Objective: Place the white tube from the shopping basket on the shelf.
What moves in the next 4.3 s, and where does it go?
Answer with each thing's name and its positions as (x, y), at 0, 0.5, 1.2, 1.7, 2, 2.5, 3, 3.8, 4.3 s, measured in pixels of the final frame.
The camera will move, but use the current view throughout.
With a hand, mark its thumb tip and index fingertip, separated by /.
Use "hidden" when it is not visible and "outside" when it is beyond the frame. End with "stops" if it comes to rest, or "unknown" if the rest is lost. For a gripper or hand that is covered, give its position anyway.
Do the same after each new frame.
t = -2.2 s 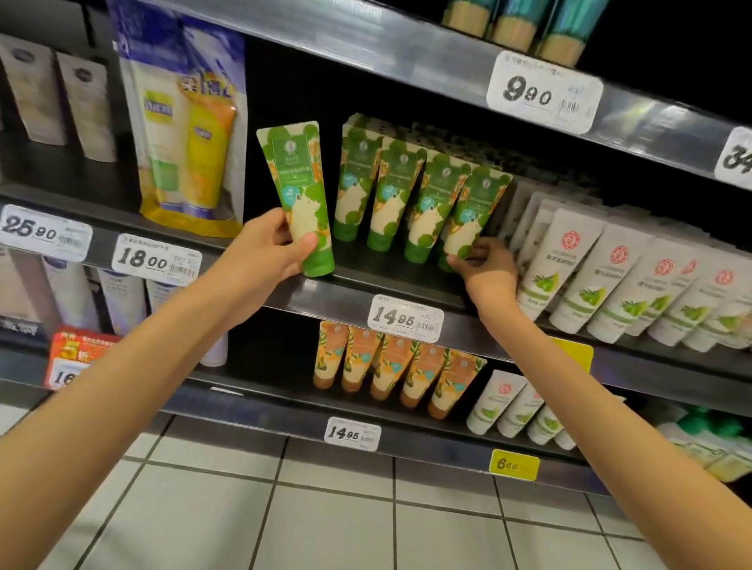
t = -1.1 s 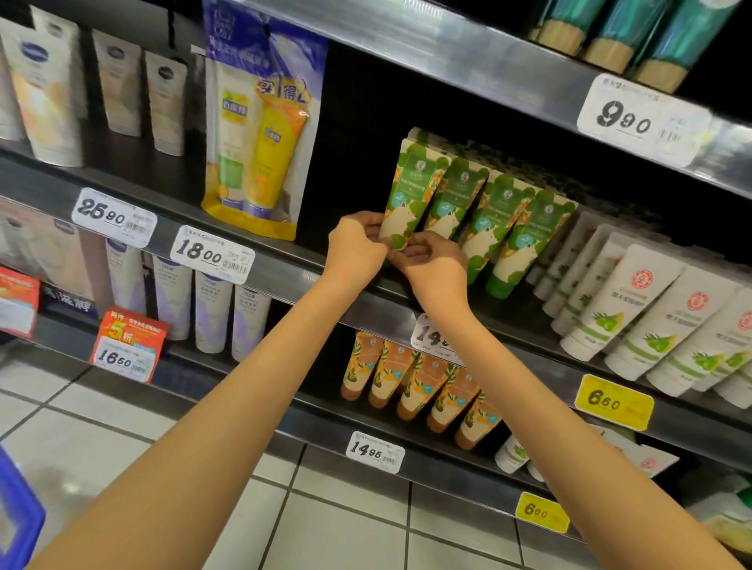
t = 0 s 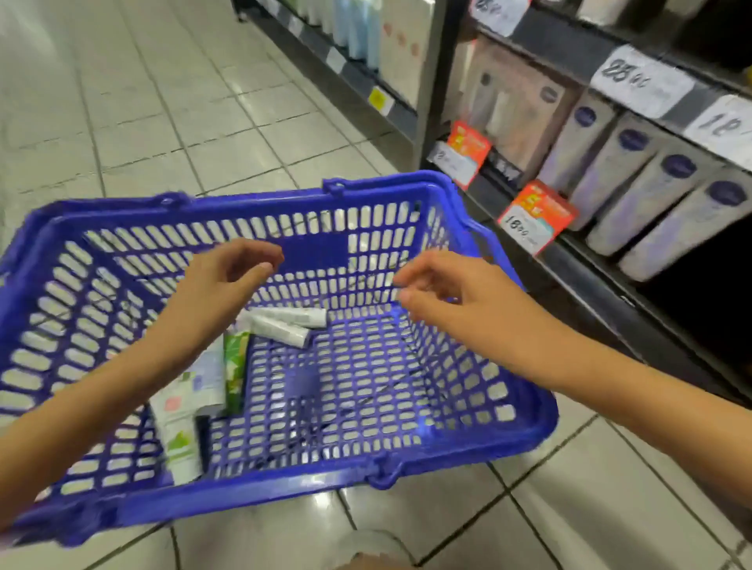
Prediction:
white and lavender Vaseline tube: (209, 376) (202, 366) (318, 292) (323, 297) (423, 263) (713, 333) (744, 288) (722, 260) (732, 267)
white tube with red logo and green print: (176, 429) (176, 429) (176, 429) (283, 380) (381, 336) (672, 203) (671, 255) (644, 254) outside
left hand: (271, 269)/(288, 255) (214, 360)/(189, 359) (321, 305)/(341, 316) unknown
right hand: (391, 290)/(387, 286) (343, 356)/(341, 363) (319, 305)/(301, 336) (315, 319)/(310, 315) (408, 305)/(399, 293) (690, 375)/(638, 340) (669, 325)/(696, 302) (656, 291)/(685, 276) (674, 355)/(701, 328)

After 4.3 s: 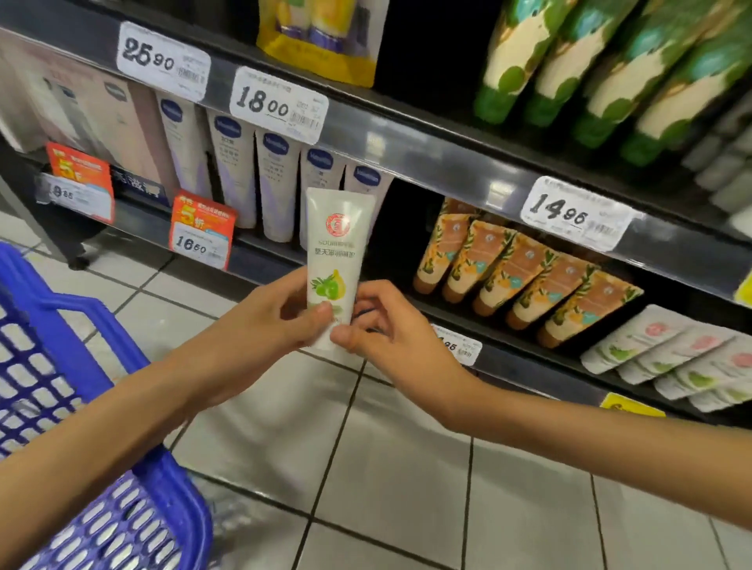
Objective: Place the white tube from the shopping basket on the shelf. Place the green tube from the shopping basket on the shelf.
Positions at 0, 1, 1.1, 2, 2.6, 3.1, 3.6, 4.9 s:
white tube with red logo and green print: (335, 266) outside outside hidden hidden hidden hidden hidden
green patterned tube: outside outside outside outside outside outside outside (700, 70)
left hand: (345, 298)/(359, 276) (594, 400)/(643, 423) (591, 400)/(638, 424) (495, 334)/(531, 334) outside outside outside (533, 7)/(527, 28)
right hand: (323, 334)/(331, 297) outside outside (634, 357)/(624, 332) outside outside outside (662, 93)/(622, 111)

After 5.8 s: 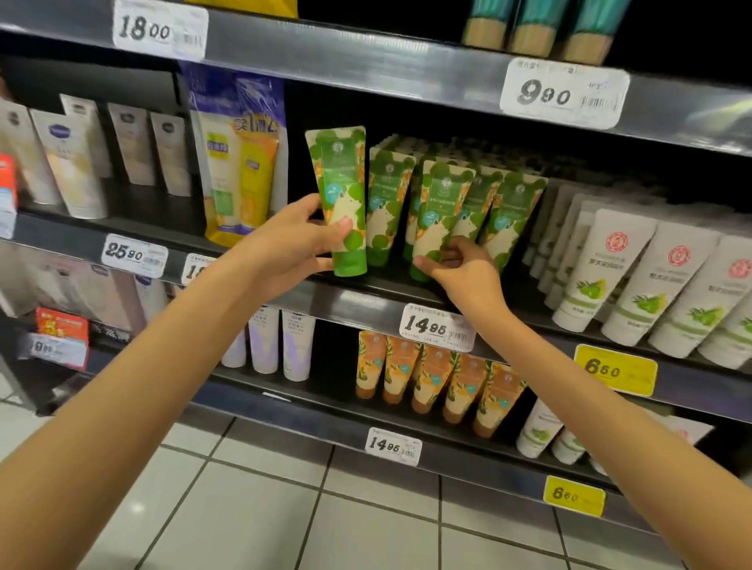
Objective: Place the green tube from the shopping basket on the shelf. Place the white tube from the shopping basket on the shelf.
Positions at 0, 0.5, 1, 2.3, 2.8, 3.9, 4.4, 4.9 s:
green patterned tube: (437, 219) (432, 217) (425, 214) (425, 230) stops
green patterned tube: (342, 201) (319, 204) (333, 219) (469, 224) hidden hidden hidden (467, 229)
white tube with red logo and green print: outside outside outside outside outside outside outside (352, 287)
white tube with red logo and green print: outside outside outside outside outside outside outside (279, 300)
left hand: (355, 221)/(359, 200) (333, 224)/(340, 208) (347, 239)/(351, 222) (380, 256)/(386, 245) outside outside outside (261, 349)/(296, 310)
right hand: (414, 257)/(436, 250) (415, 262)/(432, 252) (410, 254)/(428, 244) (439, 261)/(469, 254) (109, 412)/(106, 412) outside outside (325, 330)/(320, 305)

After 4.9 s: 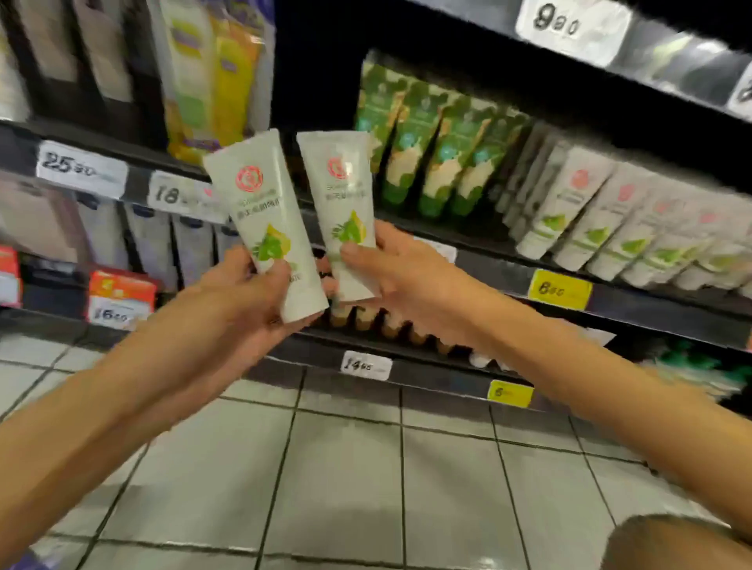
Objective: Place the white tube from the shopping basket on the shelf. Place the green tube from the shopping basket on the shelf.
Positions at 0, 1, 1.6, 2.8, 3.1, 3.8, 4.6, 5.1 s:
white tube with red logo and green print: (343, 214) (743, 254) (725, 251) stops
white tube with red logo and green print: (268, 226) (699, 262) (689, 287) outside outside (746, 262) hidden hidden
left hand: (288, 265)/(308, 231) (685, 310)/(673, 267) (682, 328)/(661, 283) (686, 350)/(698, 337) (646, 357)/(661, 347) (648, 361)/(663, 353) outside unknown
right hand: (337, 251)/(324, 228) (704, 275)/(705, 263) (685, 277)/(699, 267) (748, 296)/outside (724, 293)/(736, 279) (717, 287)/(731, 278) (324, 387)/(313, 382) outside

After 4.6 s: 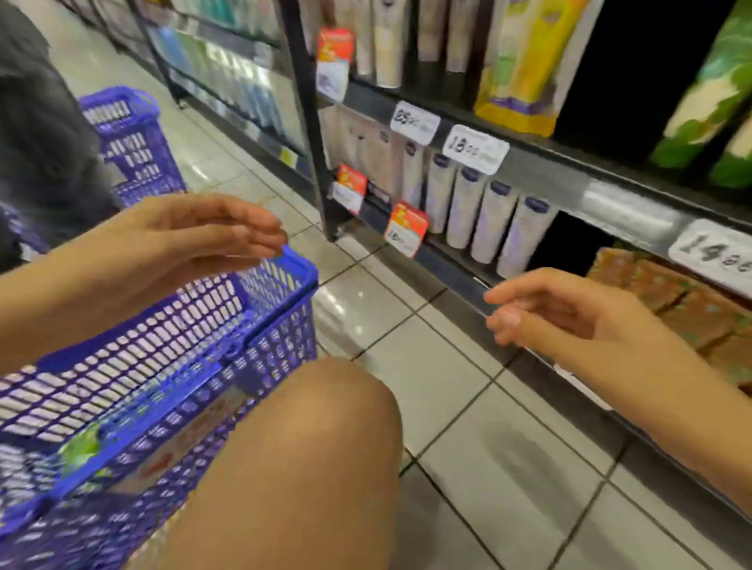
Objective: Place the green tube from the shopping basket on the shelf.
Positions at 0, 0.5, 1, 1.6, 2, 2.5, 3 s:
green patterned tube: (81, 450) (81, 450) (150, 393) (370, 145) (653, 120) outside outside
right hand: (491, 319)/(482, 307) (191, 302)/(182, 303) (212, 302)/(204, 302) (385, 185)/(380, 182) (602, 198)/(618, 179) outside outside

